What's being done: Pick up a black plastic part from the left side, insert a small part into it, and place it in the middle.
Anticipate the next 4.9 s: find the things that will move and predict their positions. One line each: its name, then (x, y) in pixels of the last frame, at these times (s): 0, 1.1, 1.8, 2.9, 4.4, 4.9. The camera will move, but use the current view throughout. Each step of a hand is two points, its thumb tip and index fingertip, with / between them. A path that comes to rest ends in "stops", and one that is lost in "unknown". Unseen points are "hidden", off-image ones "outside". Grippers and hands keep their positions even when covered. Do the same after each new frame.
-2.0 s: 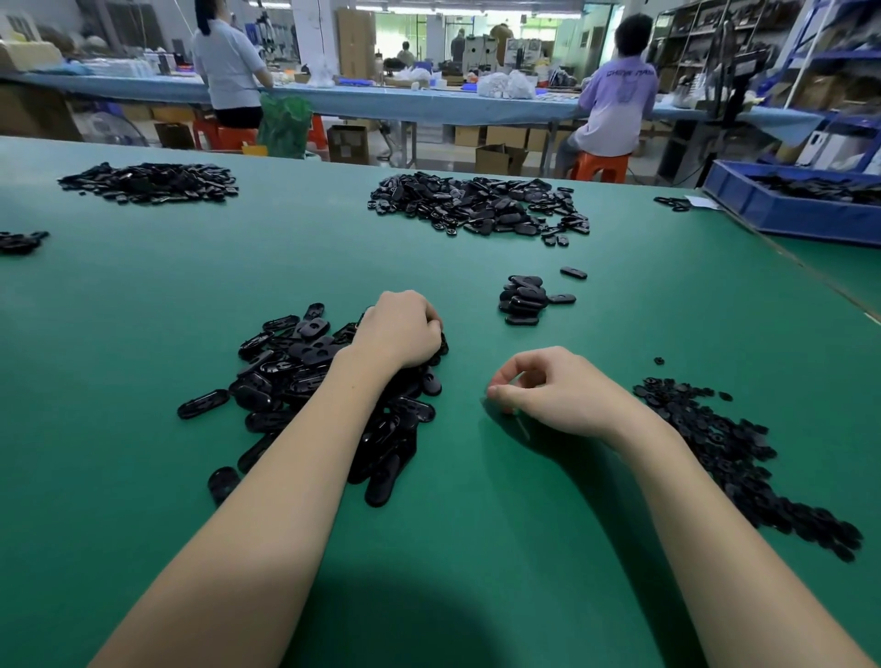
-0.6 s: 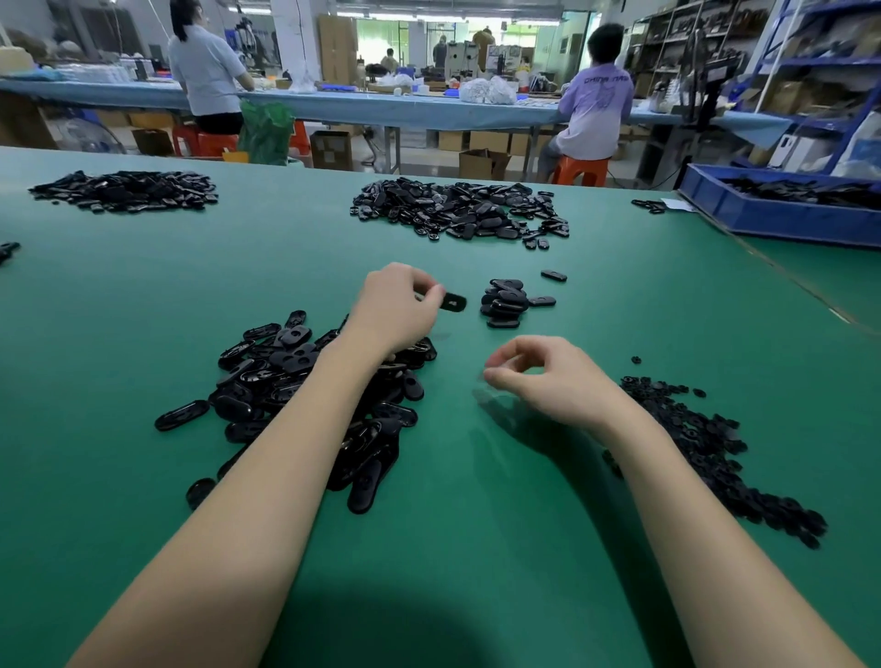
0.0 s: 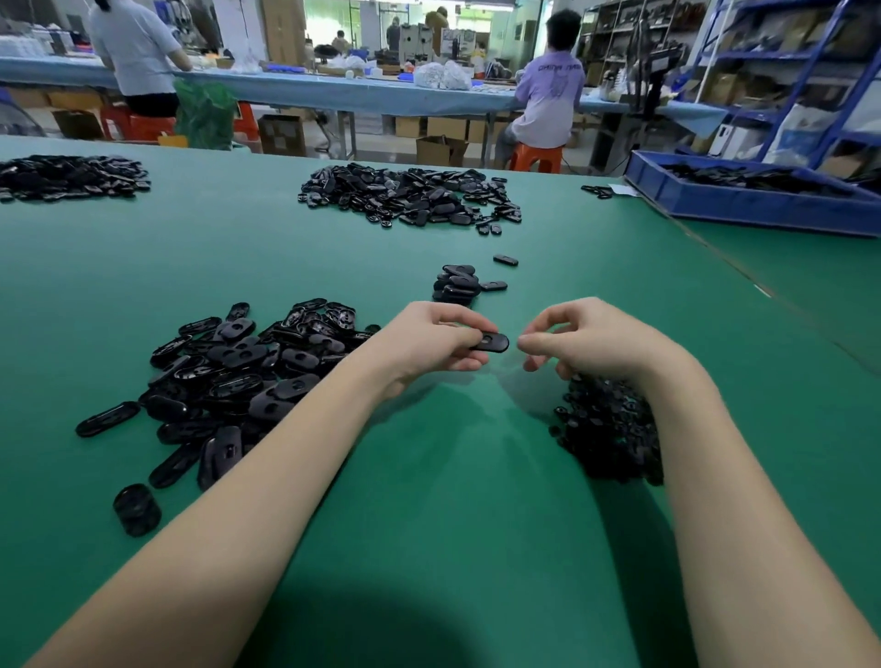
black oval plastic shell: (487, 342) (489, 343) (490, 337) (483, 335) (478, 327) (470, 340)
left hand: (475, 338)/(493, 334) (477, 361)/(488, 337) (484, 341)/(494, 329) (483, 338)/(482, 328) (481, 332)/(484, 321) (459, 331)/(470, 326)
right hand: (518, 344)/(524, 351) (505, 348)/(507, 345) (500, 341)/(505, 339) (485, 330)/(495, 342) (488, 331)/(497, 331) (478, 336)/(486, 330)

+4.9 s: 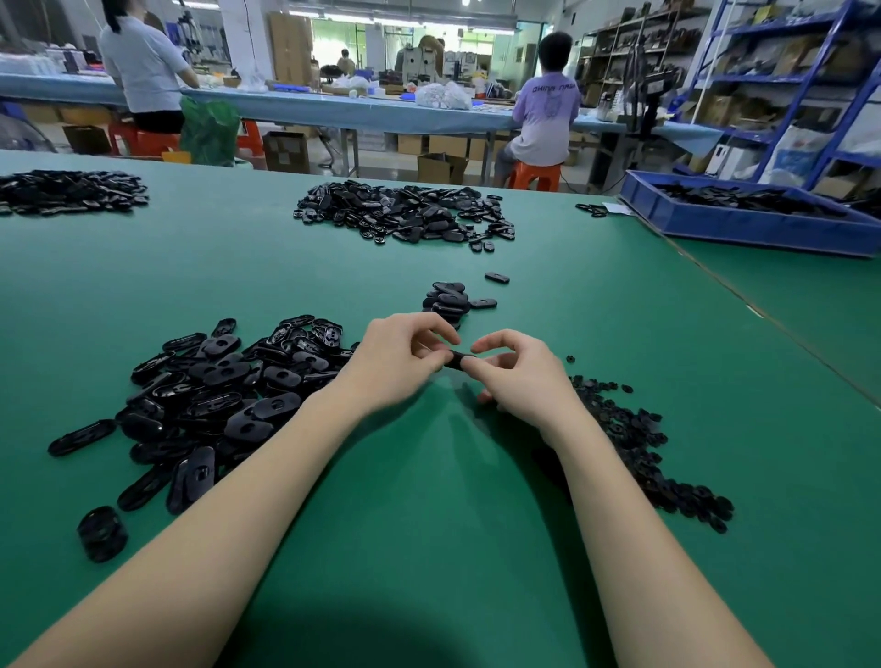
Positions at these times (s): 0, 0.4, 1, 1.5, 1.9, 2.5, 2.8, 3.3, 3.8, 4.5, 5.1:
black oval plastic shell: (456, 359) (457, 279) (447, 287) stops
black oval plastic shell: hidden hidden hidden (361, 356) (363, 356) (408, 348) (445, 352) (481, 374) (475, 370) (474, 371) (471, 364)
left hand: (444, 350)/(456, 345) (447, 271)/(455, 270) (452, 319)/(454, 321) (334, 321)/(371, 331) (352, 358)/(367, 349) (410, 326)/(418, 330) (434, 338)/(442, 328) (479, 378)/(465, 371) (472, 379)/(481, 356) (470, 378)/(476, 357) (464, 375)/(470, 348)
right hand: (463, 356)/(471, 350) (467, 360)/(472, 352) (462, 367)/(465, 359) (432, 375)/(433, 376) (431, 380)/(429, 380) (431, 357)/(429, 356) (454, 353)/(455, 350) (473, 351)/(475, 345) (514, 445)/(526, 429) (528, 469)/(542, 445) (494, 347)/(491, 338)

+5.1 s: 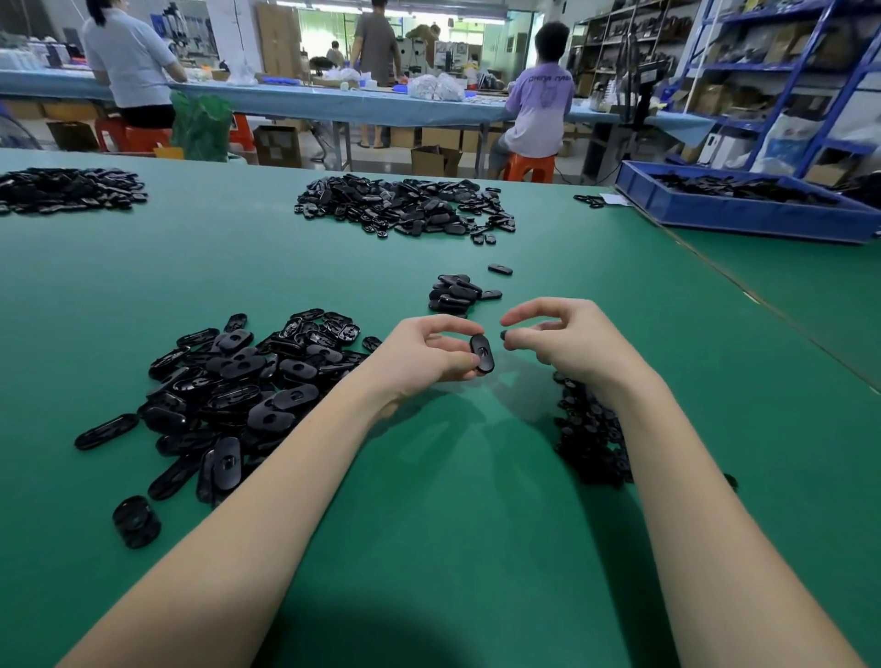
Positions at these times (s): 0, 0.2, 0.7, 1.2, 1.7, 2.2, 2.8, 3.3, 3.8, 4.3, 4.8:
black oval plastic shell: (482, 353) (478, 350) (484, 344) (485, 340) (484, 339) (478, 339) (477, 337) (480, 348) (482, 348) (447, 284) (449, 289)
left hand: (476, 363)/(480, 337) (481, 360)/(473, 336) (479, 353)/(473, 335) (476, 348)/(488, 326) (479, 347)/(487, 331) (479, 351)/(479, 333) (478, 350)/(482, 334) (481, 360)/(482, 350) (472, 358)/(480, 342) (451, 279)/(445, 279) (424, 268)/(416, 274)
right hand: (505, 336)/(502, 327) (501, 344)/(501, 343) (496, 350)/(500, 349) (498, 349)/(501, 348) (495, 345)/(501, 341) (482, 342)/(498, 348) (484, 346)/(496, 349) (491, 358)/(500, 358) (494, 343)/(500, 343) (485, 358)/(489, 362) (482, 360)/(485, 366)

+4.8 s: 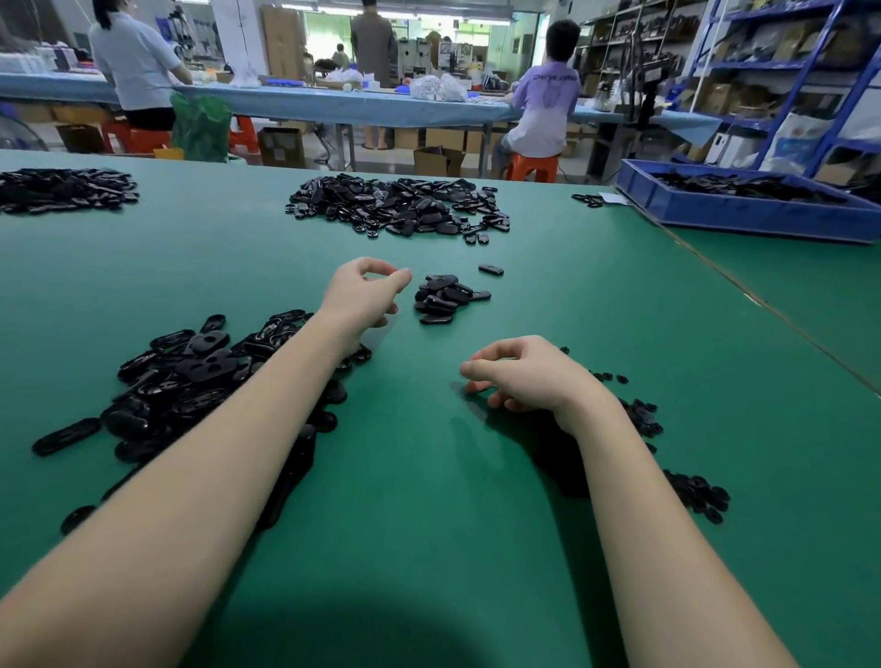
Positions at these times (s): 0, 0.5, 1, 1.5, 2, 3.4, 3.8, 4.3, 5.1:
black oval plastic shell: hidden hidden (389, 349) (462, 344) (466, 357) stops
small black round insert: hidden hidden hidden hidden hidden (538, 393) (507, 376) (495, 371) (478, 363)
left hand: (407, 268)/(399, 274) (372, 337)/(373, 325) (398, 327)/(397, 336) (451, 345)/(464, 326) (453, 365)/(458, 347) (454, 376)/(457, 353) (456, 376)/(457, 351) (456, 374)/(459, 351) (463, 379)/(466, 352)
right hand: (462, 364)/(467, 370) (434, 370)/(437, 379) (436, 372)/(438, 378) (468, 346)/(471, 348) (538, 413)/(535, 398) (537, 398)/(530, 388) (512, 381)/(510, 379) (485, 369)/(482, 362) (471, 367)/(488, 358)

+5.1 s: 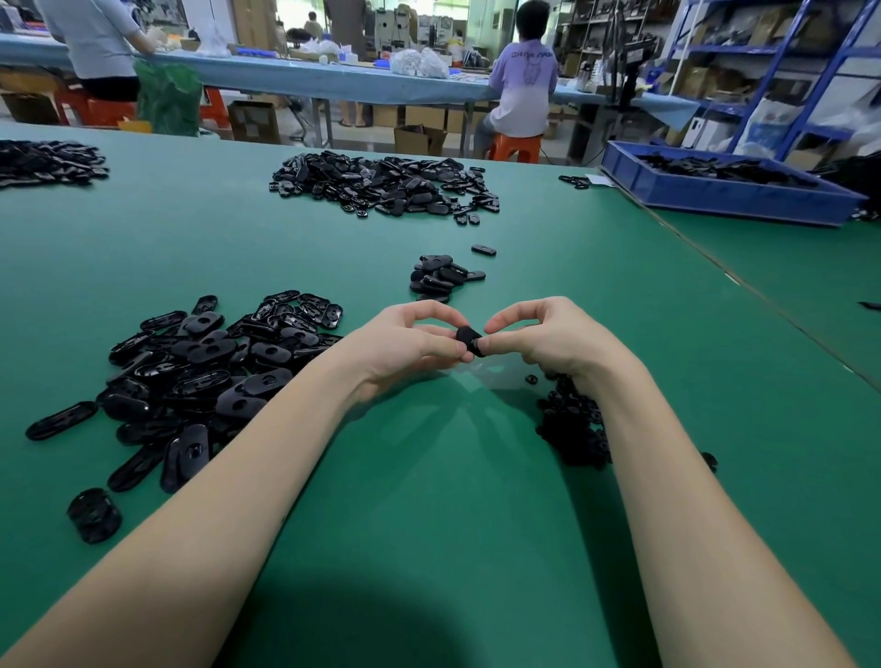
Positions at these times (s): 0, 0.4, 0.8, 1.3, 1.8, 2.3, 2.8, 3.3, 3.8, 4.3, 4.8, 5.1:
black oval plastic shell: (469, 340) (471, 340) (475, 338) (466, 337) (466, 340) (467, 327) (431, 270) stops
black oval plastic shell: hidden hidden hidden hidden hidden hidden hidden hidden hidden hidden (360, 309) (436, 319)
left hand: (465, 356)/(468, 330) (464, 358)/(468, 333) (471, 341)/(477, 328) (468, 349)/(471, 337) (469, 354)/(471, 342) (463, 340)/(469, 323) (439, 271)/(432, 265) (421, 272)/(416, 255) (413, 320)/(418, 316) (337, 314)/(339, 308) (338, 302)/(357, 297) (417, 314)/(431, 310)
right hand: (473, 344)/(489, 336) (472, 340)/(488, 339) (471, 335)/(486, 340) (474, 344)/(484, 345) (475, 345)/(484, 350) (478, 329)/(484, 334) (522, 350)/(528, 360) (495, 348)/(500, 357) (439, 343)/(446, 347) (444, 342)/(451, 345) (448, 345)/(453, 348) (454, 318)/(451, 322)

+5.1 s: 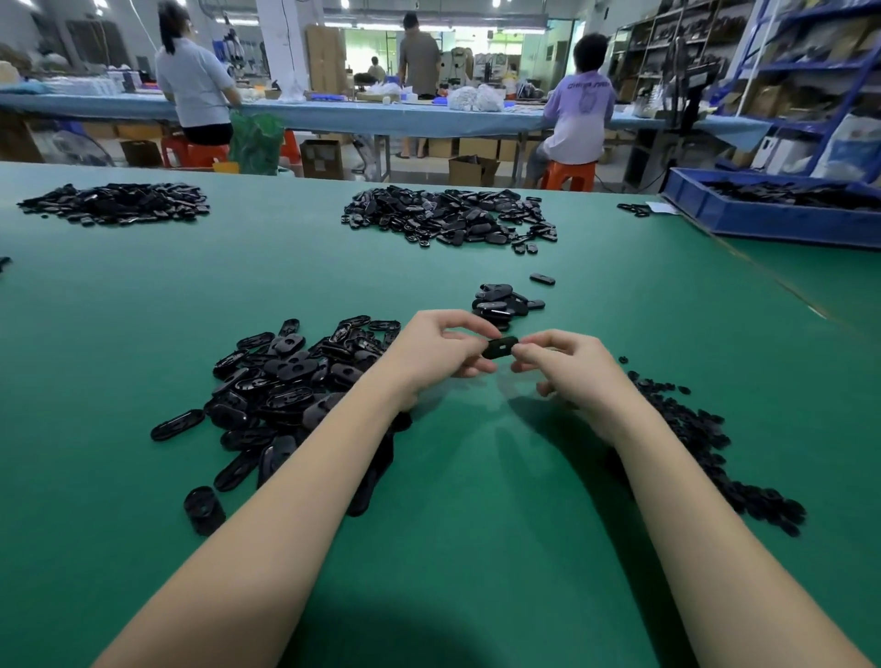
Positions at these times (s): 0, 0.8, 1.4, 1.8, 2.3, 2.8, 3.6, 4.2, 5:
black oval plastic shell: (500, 347) (530, 376) (525, 371) (524, 363) (523, 362) (522, 360) (512, 347) (519, 348) (496, 332)
left hand: (482, 342)/(496, 339) (516, 380)/(524, 369) (510, 361)/(521, 362) (513, 367)/(519, 355) (514, 371)/(521, 356) (515, 369)/(521, 354) (513, 359)/(514, 345) (521, 361)/(522, 348) (487, 341)/(483, 330)
right hand: (517, 347)/(515, 351) (598, 434)/(604, 429) (543, 362)/(550, 369) (542, 357)/(537, 357) (538, 350)/(532, 352) (530, 357)/(537, 358) (519, 352)/(531, 358) (524, 354)/(542, 360) (517, 327)/(519, 337)

